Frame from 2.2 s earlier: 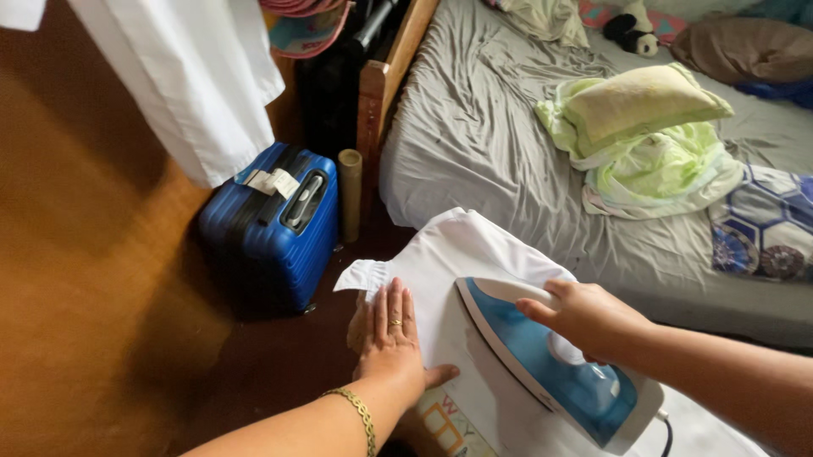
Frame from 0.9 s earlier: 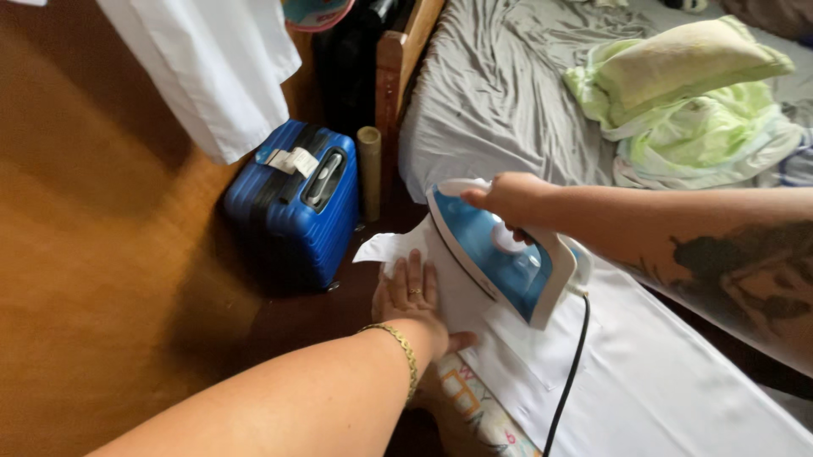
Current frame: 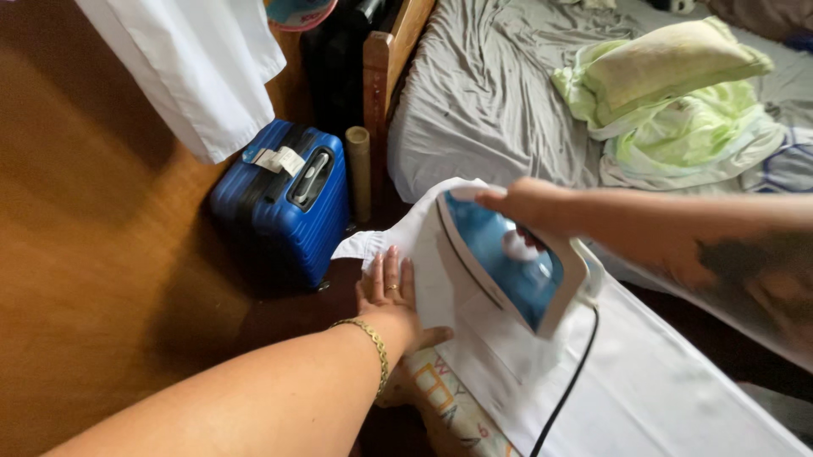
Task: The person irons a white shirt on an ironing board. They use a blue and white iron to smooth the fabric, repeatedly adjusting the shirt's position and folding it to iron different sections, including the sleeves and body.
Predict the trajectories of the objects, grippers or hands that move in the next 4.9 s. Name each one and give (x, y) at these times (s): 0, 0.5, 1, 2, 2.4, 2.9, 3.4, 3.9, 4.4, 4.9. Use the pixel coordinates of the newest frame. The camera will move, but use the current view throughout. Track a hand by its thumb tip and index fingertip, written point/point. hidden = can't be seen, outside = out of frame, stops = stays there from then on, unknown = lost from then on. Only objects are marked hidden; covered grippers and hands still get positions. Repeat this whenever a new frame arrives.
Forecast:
blue and white iron: (513, 256) (480, 242) (506, 278) (515, 273) (603, 359) (570, 297) (628, 391) (569, 306) (518, 301) (506, 372)
left hand: (453, 338)/(402, 256) (448, 328)/(398, 252) (451, 336)/(402, 257) (459, 333)/(406, 252) (450, 336)/(403, 252) (454, 332)/(404, 252) (452, 335)/(406, 253) (455, 333)/(402, 254) (436, 322)/(407, 253) (366, 271)/(367, 251)
right hand: (478, 197)/(515, 227) (437, 187)/(483, 218) (466, 222)/(502, 242) (477, 211)/(519, 241) (561, 290)/(593, 313) (533, 233)/(564, 249) (584, 325)/(613, 316) (526, 243)/(562, 269) (473, 239)/(507, 258) (458, 308)/(492, 303)

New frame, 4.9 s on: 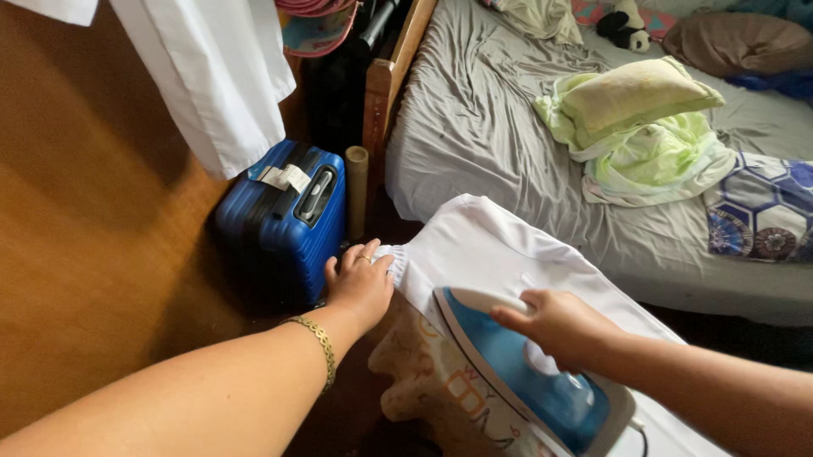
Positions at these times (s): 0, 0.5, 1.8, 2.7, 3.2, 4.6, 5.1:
blue and white iron: (539, 372) (496, 335) (491, 361) (609, 424) outside outside outside
left hand: (390, 281)/(390, 261) (400, 267)/(398, 250) (415, 265)/(417, 243) (450, 336)/(425, 292) (392, 282)/(391, 277) (390, 299)/(360, 257) (435, 320)/(438, 286)
right hand: (492, 312)/(518, 308) (460, 266)/(490, 290) (458, 287)/(494, 326) (571, 348)/(606, 376) outside outside (544, 387)/(576, 416)

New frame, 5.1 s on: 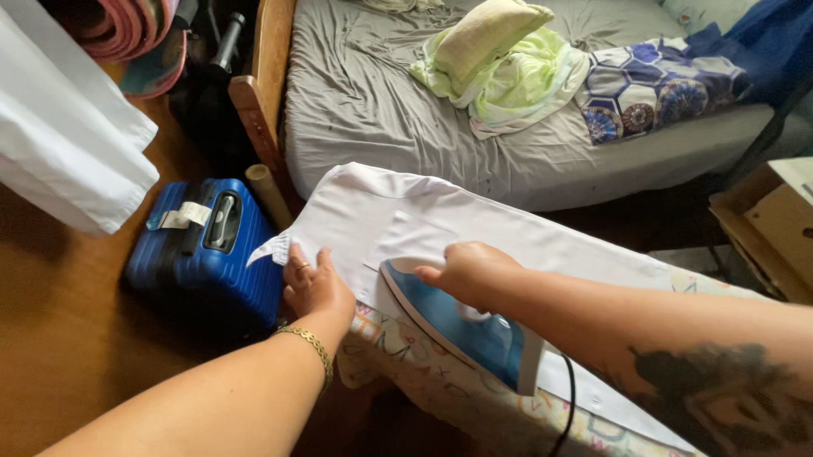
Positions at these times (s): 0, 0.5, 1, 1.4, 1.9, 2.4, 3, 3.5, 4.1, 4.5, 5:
blue and white iron: (465, 324) (631, 405) (497, 287) (612, 371) (506, 301) (631, 394) (465, 319) (462, 306) (620, 386) (472, 241) (643, 346)
left hand: (334, 278)/(324, 247) (313, 319)/(292, 302) (348, 299)/(326, 269) (345, 340)/(324, 287) (392, 344)/(366, 278) (371, 360)/(347, 292) (379, 354)/(352, 286) (379, 346)/(353, 279) (370, 351)/(350, 285) (389, 343)/(362, 279) (390, 349)/(369, 285)
right hand: (416, 274)/(455, 287) (582, 357)/(607, 361) (452, 236)/(488, 253) (569, 315)/(593, 327) (463, 249)/(496, 259) (589, 337)/(611, 347) (419, 264)/(457, 281) (423, 252)/(461, 266) (575, 327)/(598, 337) (422, 200)/(460, 213) (608, 280)/(632, 303)

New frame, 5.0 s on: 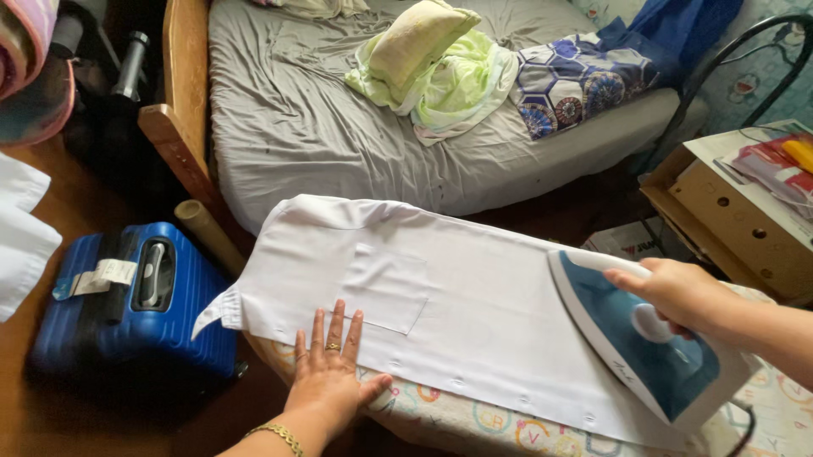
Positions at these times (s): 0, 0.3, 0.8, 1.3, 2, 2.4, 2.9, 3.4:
blue and white iron: (648, 336) (644, 318) (678, 361) (755, 410) outside outside stops
white shirt with chest pocket: (438, 305) (438, 305) (438, 305) (438, 305) (438, 305) (438, 305) (459, 318) (411, 316)
left hand: (391, 378)/(357, 309) (387, 376)/(353, 310) (382, 377)/(347, 309) (408, 375)/(418, 308) (622, 325)/(594, 270) (549, 301)/(522, 256) (353, 250)/(338, 227) (295, 200)/(276, 214)
right hand: (606, 273)/(630, 292) (615, 253)/(648, 292) (657, 281)/(690, 336) (730, 322)/(757, 353) outside (798, 304)/outside (607, 283)/(624, 288) (595, 266)/(588, 276)

